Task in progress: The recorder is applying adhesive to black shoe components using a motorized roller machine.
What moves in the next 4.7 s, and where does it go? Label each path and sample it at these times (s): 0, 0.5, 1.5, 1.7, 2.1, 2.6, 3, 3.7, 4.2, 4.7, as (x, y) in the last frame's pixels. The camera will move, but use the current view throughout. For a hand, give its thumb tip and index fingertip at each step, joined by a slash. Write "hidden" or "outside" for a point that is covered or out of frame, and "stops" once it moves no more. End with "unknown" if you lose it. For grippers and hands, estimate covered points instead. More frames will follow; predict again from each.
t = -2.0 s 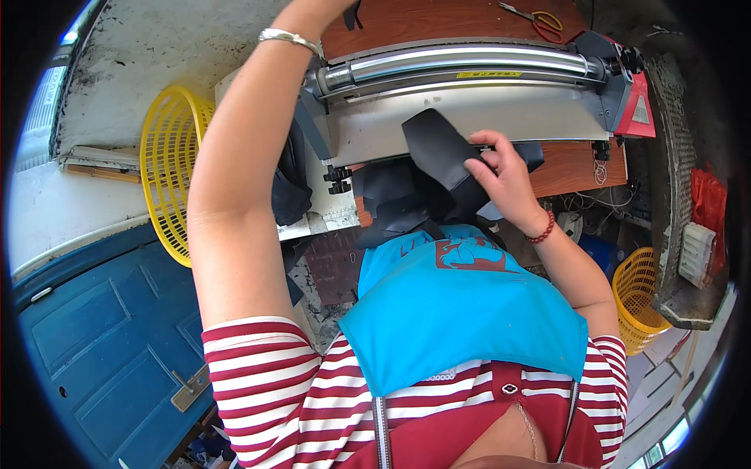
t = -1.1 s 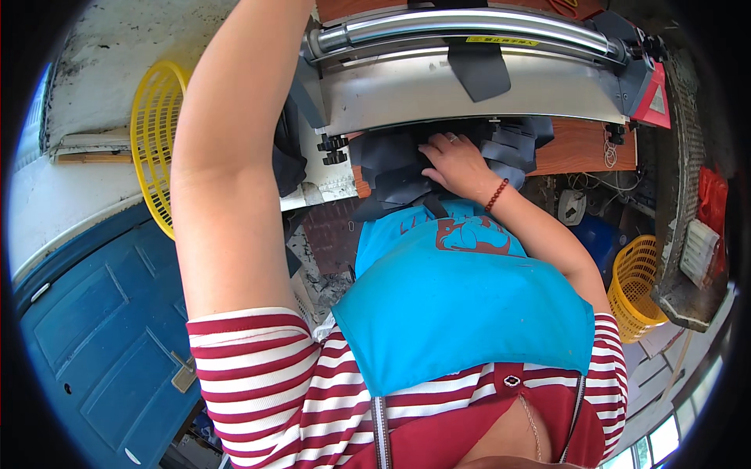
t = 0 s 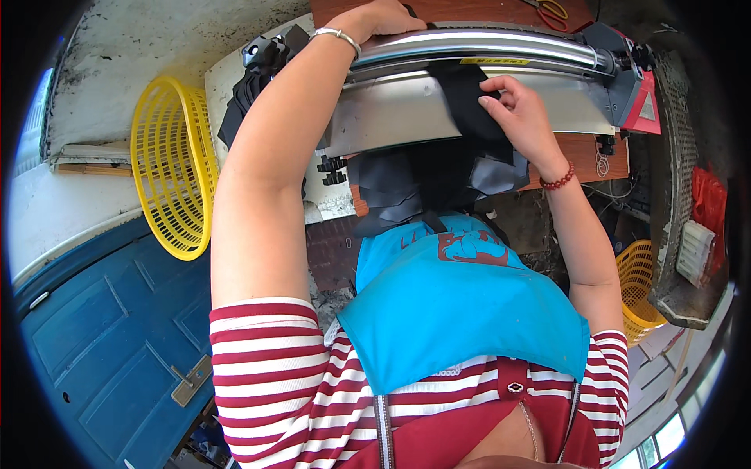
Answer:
black shoe component: (472, 108) (462, 71) (419, 13) (410, 12) hidden hidden hidden hidden hidden hidden
black shoe component: hidden hidden (466, 124) (461, 106) (453, 82) (416, 11) (410, 9) (414, 16) hidden hidden
black shoe component: hidden hidden hidden hidden hidden (406, 170) (451, 149) (417, 173) (468, 121) (478, 92)
left hand: (417, 27)/(407, 34) outside (424, 28)/(406, 35) (416, 22)/(403, 34) outside outside (395, 12)/(395, 15) (398, 17)/(387, 23) (433, 24)/(410, 35) outside
right hand: (481, 104)/(482, 90) (411, 167)/(412, 153) (482, 112)/(476, 99) (483, 102)/(483, 82) (419, 173)/(418, 156) (426, 174)/(426, 168) (474, 133)/(471, 132) (430, 168)/(427, 162) (485, 105)/(480, 102) (442, 173)/(442, 159)

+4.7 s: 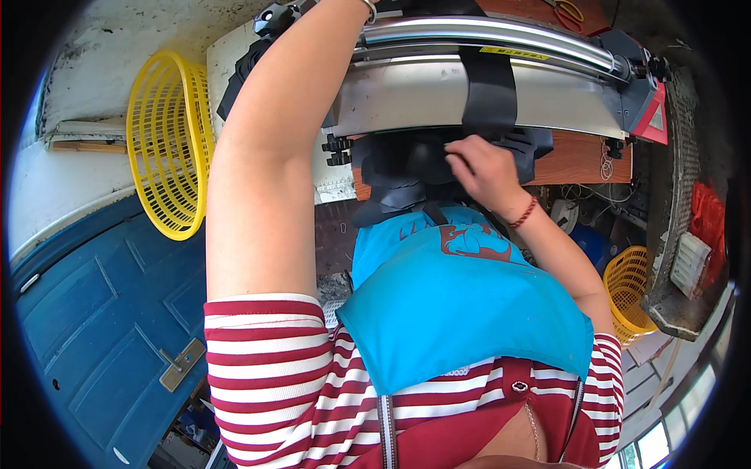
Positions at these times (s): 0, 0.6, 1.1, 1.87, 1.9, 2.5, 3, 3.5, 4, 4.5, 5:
black shoe component: (489, 84) (458, 2) outside (450, 4) (450, 4) (442, 3) hidden hidden hidden hidden hidden
black shoe component: hidden (405, 165) (524, 146) (567, 113) (559, 115) (500, 133) (502, 106) (487, 8) outside (224, 88) (231, 114)
left hand: outside outside outside (442, 10)/(424, 16) (447, 11)/(426, 18) (456, 13)/(415, 31) (426, 15)/(412, 16) outside unknown
right hand: (450, 163)/(450, 149) (419, 174)/(421, 165) (554, 152)/(541, 130) (619, 158)/(607, 133) (610, 160)/(598, 141) (531, 185)/(524, 176) (529, 149)/(522, 140) (425, 168)/(421, 149) (412, 165)/(410, 150) (409, 161)/(405, 150) (408, 158)/(408, 150)

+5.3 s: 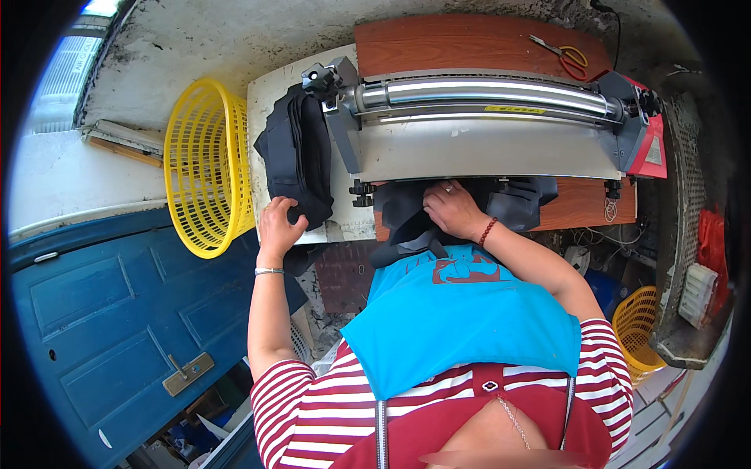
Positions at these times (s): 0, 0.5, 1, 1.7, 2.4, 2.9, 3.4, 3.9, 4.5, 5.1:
black shoe component: (411, 211) (459, 197) (495, 152) (489, 92) (445, 72) hidden hidden hidden hidden hidden
black shoe component: hidden hidden hidden hidden (483, 168) (490, 149) (487, 74) hidden hidden hidden
black shoe component: hidden hidden hidden hidden hidden hidden hidden (482, 181) (491, 146) (472, 57)
left hand: (294, 216)/(292, 205) (305, 175)/(305, 167) (470, 73)/(450, 80) outside (453, 52)/(445, 46) (426, 48)/(422, 48) outside outside (436, 66)/(426, 65) (456, 74)/(437, 72)
right hand: (427, 212)/(429, 206) (486, 191)/(486, 182) (503, 133)/(503, 127) (435, 205)/(436, 192) (504, 164)/(501, 154) (509, 154)/(511, 143) (438, 202)/(438, 193) (503, 175)/(501, 168) (517, 154)/(517, 145) (506, 170)/(506, 166)

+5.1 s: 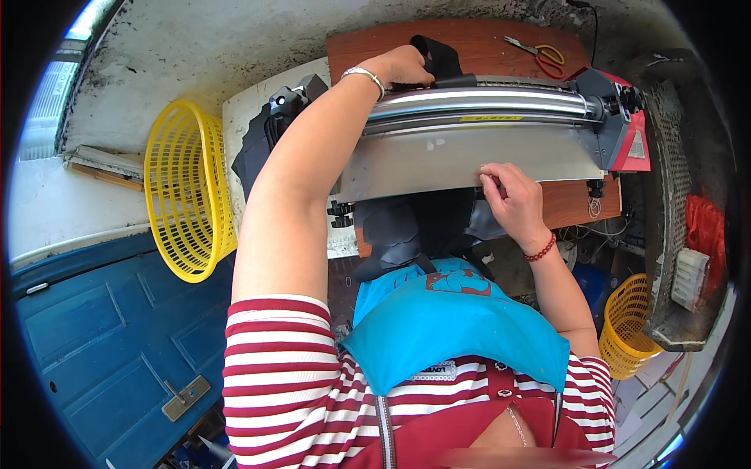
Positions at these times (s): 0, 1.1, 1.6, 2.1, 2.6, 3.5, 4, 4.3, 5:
black shoe component: (446, 64) (439, 32) (424, 64) (407, 65) (395, 67) hidden hidden hidden hidden
black shoe component: hidden hidden hidden hidden (402, 225) (470, 142) (443, 74) hidden hidden
black shoe component: hidden hidden hidden hidden hidden hidden (400, 224) (459, 181) (455, 145)
left hand: (430, 83)/(411, 82) outside/(359, 0) outside (368, 4)/outside (369, 12)/(369, 9) (392, 3)/(387, 8) outside (406, 52)/(405, 57) (401, 7)/(392, 13)
right hand: (485, 179)/(485, 175) (439, 7)/(430, 10) (445, 22)/(447, 2) (411, 217)/(408, 203) (421, 229)/(420, 221) (425, 223)/(420, 211) (418, 221)/(416, 215) (475, 176)/(474, 165) (423, 230)/(424, 221)

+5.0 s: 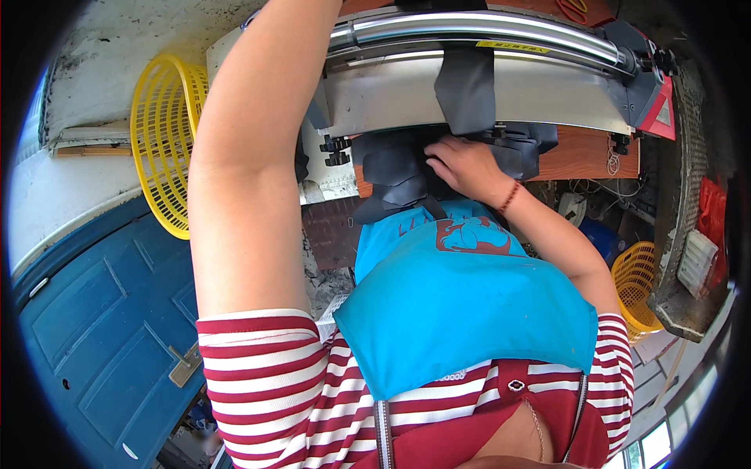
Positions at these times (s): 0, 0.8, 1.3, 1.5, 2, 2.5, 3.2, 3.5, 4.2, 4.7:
black shoe component: (467, 76) outside hidden hidden hidden hidden hidden hidden hidden hidden
black shoe component: hidden (473, 120) (477, 85) (473, 70) (440, 1) outside hidden hidden hidden hidden
black shoe component: hidden hidden hidden hidden hidden (418, 153) (476, 87) (461, 63) outside outside
right hand: (431, 170)/(432, 159) (499, 117)/(492, 105) (478, 145)/(474, 137) (425, 162)/(424, 148) (423, 180)/(418, 169) (444, 167)/(449, 162) (514, 89)/(512, 84) (444, 170)/(446, 165) (420, 162)/(423, 148) (438, 172)/(442, 162)

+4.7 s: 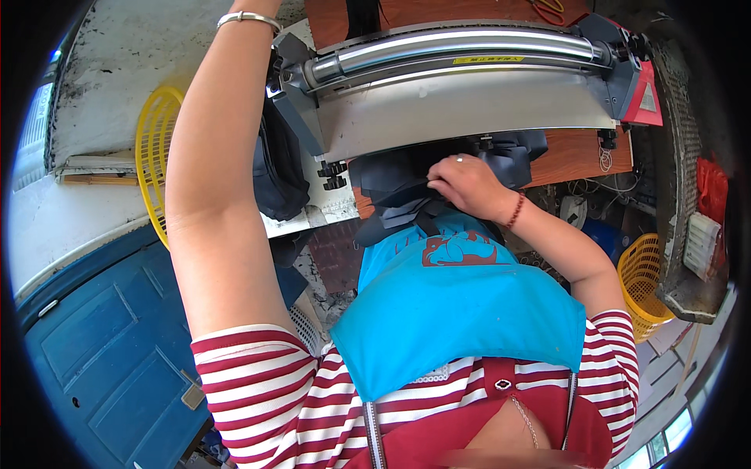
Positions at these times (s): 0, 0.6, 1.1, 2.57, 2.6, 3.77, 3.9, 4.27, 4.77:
black shoe component: (405, 170) (463, 114) (432, 78) (240, 140) (240, 140) (237, 120) stops
black shoe component: hidden hidden hidden (399, 179) (400, 179) (470, 109) (473, 109) (472, 83) (412, 8)
left hand: outside (425, 34)/(401, 35) outside (249, 203)/(250, 196) (251, 205)/(252, 197) (428, 28)/(414, 36) (418, 22)/(406, 23) outside outside
right hand: (432, 188)/(436, 179) (481, 94)/(478, 88) (436, 176)/(432, 167) (435, 180)/(429, 173) (437, 181)/(432, 173) (483, 91)/(484, 81) (492, 106)/(491, 94) (422, 178)/(417, 164) (461, 153)/(459, 139)

